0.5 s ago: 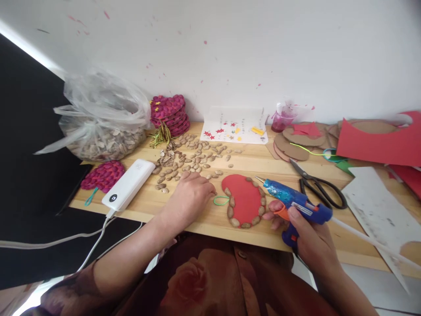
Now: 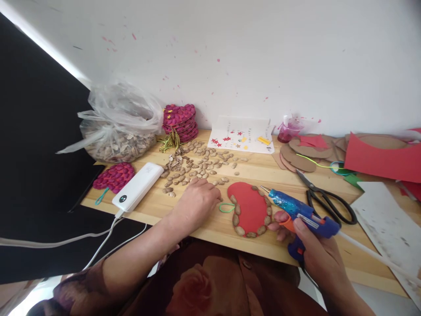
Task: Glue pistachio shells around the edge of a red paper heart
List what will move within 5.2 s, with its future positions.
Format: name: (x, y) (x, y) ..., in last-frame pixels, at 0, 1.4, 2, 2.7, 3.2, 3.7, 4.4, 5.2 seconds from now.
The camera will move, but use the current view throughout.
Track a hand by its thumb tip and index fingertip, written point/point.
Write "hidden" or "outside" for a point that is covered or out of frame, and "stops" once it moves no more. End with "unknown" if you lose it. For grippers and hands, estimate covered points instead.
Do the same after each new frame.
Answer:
blue hot glue gun: (301, 215) (301, 226) (301, 223) (302, 219) (307, 226) (305, 220) (322, 228) (315, 252)
pistachio shell: hidden (246, 199) (249, 201) (269, 223) (284, 233) (286, 232) (269, 214) (251, 214)
left hand: (217, 197)/(217, 201) (247, 201)/(243, 199) (249, 202)/(245, 200) (269, 224)/(262, 222) (291, 240)/(280, 228) (289, 241)/(290, 226) (273, 225)/(269, 212) (250, 221)/(251, 209)
right hand: (293, 219)/(281, 222) (300, 236)/(279, 234) unknown

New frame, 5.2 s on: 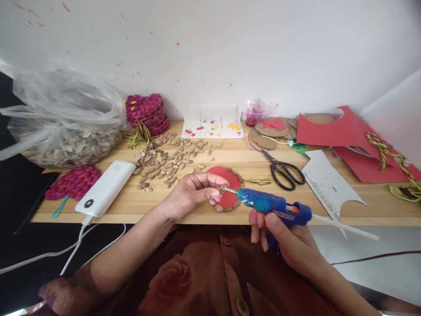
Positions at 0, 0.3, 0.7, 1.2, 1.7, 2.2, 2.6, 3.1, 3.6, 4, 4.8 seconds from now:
blue hot glue gun: (273, 206) (273, 207) (273, 206) (273, 205) (272, 205) (272, 207) (271, 207) (271, 207) (273, 206) (271, 205) (272, 189)
pistachio shell: (223, 189) (224, 190) (224, 190) (224, 191) (224, 189) (223, 187) (223, 187) (224, 187) (224, 188) (224, 187) (217, 170)
left hand: (222, 193)/(224, 185) (223, 194)/(226, 186) (224, 195)/(227, 186) (225, 196)/(227, 187) (224, 195)/(226, 186) (221, 191)/(223, 184) (221, 192)/(224, 184) (221, 192)/(224, 185) (222, 193)/(225, 185) (222, 192)/(225, 184) (216, 176)/(218, 170)
right hand: (265, 214)/(257, 226) (265, 214)/(257, 227) (264, 214)/(255, 227) (264, 211)/(257, 225) (263, 212)/(257, 226) (264, 217)/(256, 228) (262, 216)/(255, 232) (261, 217)/(256, 234) (262, 214)/(257, 233) (261, 213)/(257, 235) (269, 188)/(258, 199)

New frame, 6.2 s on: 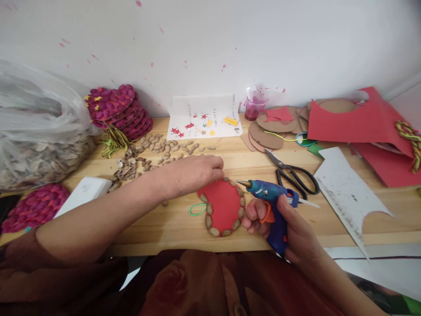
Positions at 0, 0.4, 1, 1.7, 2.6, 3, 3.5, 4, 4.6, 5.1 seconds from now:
left hand: (217, 174)/(219, 183) (212, 174)/(220, 180) (211, 175)/(217, 176) (212, 176)/(219, 178) (211, 177)/(218, 175) (209, 179)/(216, 175) (212, 175)/(218, 178) (212, 175)/(218, 179) (204, 185)/(221, 179) (212, 186)/(222, 181)
right hand: (280, 195)/(264, 219) (279, 195)/(263, 218) (273, 193)/(250, 204) (272, 194)/(249, 203) (270, 195)/(248, 204) (270, 194)/(250, 207) (268, 195)/(250, 207) (269, 195)/(256, 216) (269, 197)/(257, 217) (264, 197)/(256, 214)

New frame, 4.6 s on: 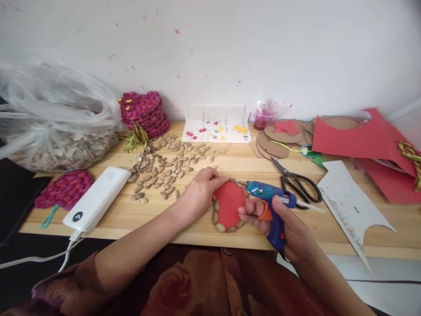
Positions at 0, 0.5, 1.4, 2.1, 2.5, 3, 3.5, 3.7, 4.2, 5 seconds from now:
blue hot glue gun: (273, 196) (272, 197) (401, 211) (285, 197) (280, 196) (281, 197) (281, 197) (282, 197) (282, 197) (279, 194)
left hand: (214, 184)/(229, 180) (220, 186)/(229, 182) (220, 185)/(229, 181) (215, 189)/(229, 181) (216, 188)/(229, 182) (208, 183)/(225, 174) (210, 179)/(227, 179) (211, 178)/(227, 179) (214, 178)/(229, 179) (223, 176)/(228, 181)
right hand: (274, 196)/(262, 214) (269, 197)/(261, 212) (410, 200)/(375, 210) (284, 195)/(270, 207) (280, 193)/(267, 205) (282, 193)/(267, 209) (283, 194)/(266, 210) (283, 195)/(265, 210) (282, 196)/(265, 209) (277, 194)/(265, 209)

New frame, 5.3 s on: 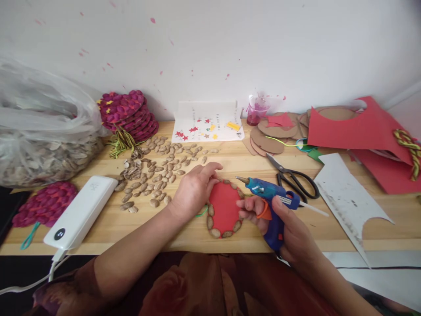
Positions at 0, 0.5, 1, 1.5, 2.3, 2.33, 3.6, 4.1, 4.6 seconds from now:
left hand: (212, 179)/(220, 169) (212, 178)/(221, 170) (212, 178)/(220, 175) (214, 178)/(222, 181) (214, 178)/(222, 177) (214, 178)/(222, 177) (207, 176)/(216, 172) (187, 187)/(191, 178) (158, 205)/(160, 197)

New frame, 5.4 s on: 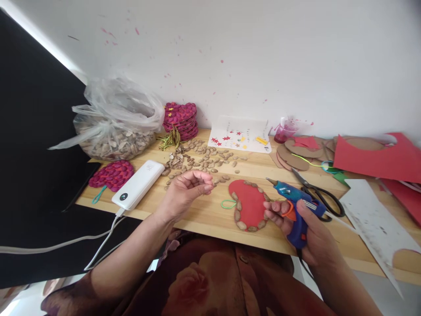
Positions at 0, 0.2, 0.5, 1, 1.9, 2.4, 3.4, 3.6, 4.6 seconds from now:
blue hot glue gun: (300, 200) (299, 200) (302, 200) (302, 216) (305, 228) (303, 227) (302, 227) (301, 228) (301, 224)
left hand: (213, 186)/(209, 180) (210, 185)/(207, 178) (224, 192)/(220, 187) (276, 223)/(259, 210) (284, 243)/(266, 227) (279, 243)/(263, 227) (280, 259)/(269, 234) (284, 258)/(273, 237) (248, 216)/(244, 211)
right hand: (297, 198)/(286, 211) (297, 199)/(285, 210) (300, 200)/(283, 208) (274, 225)/(277, 214) (275, 238)/(279, 243) (271, 237)/(272, 236) (273, 241)/(278, 239) (273, 241)/(276, 236) (279, 239)/(278, 232)

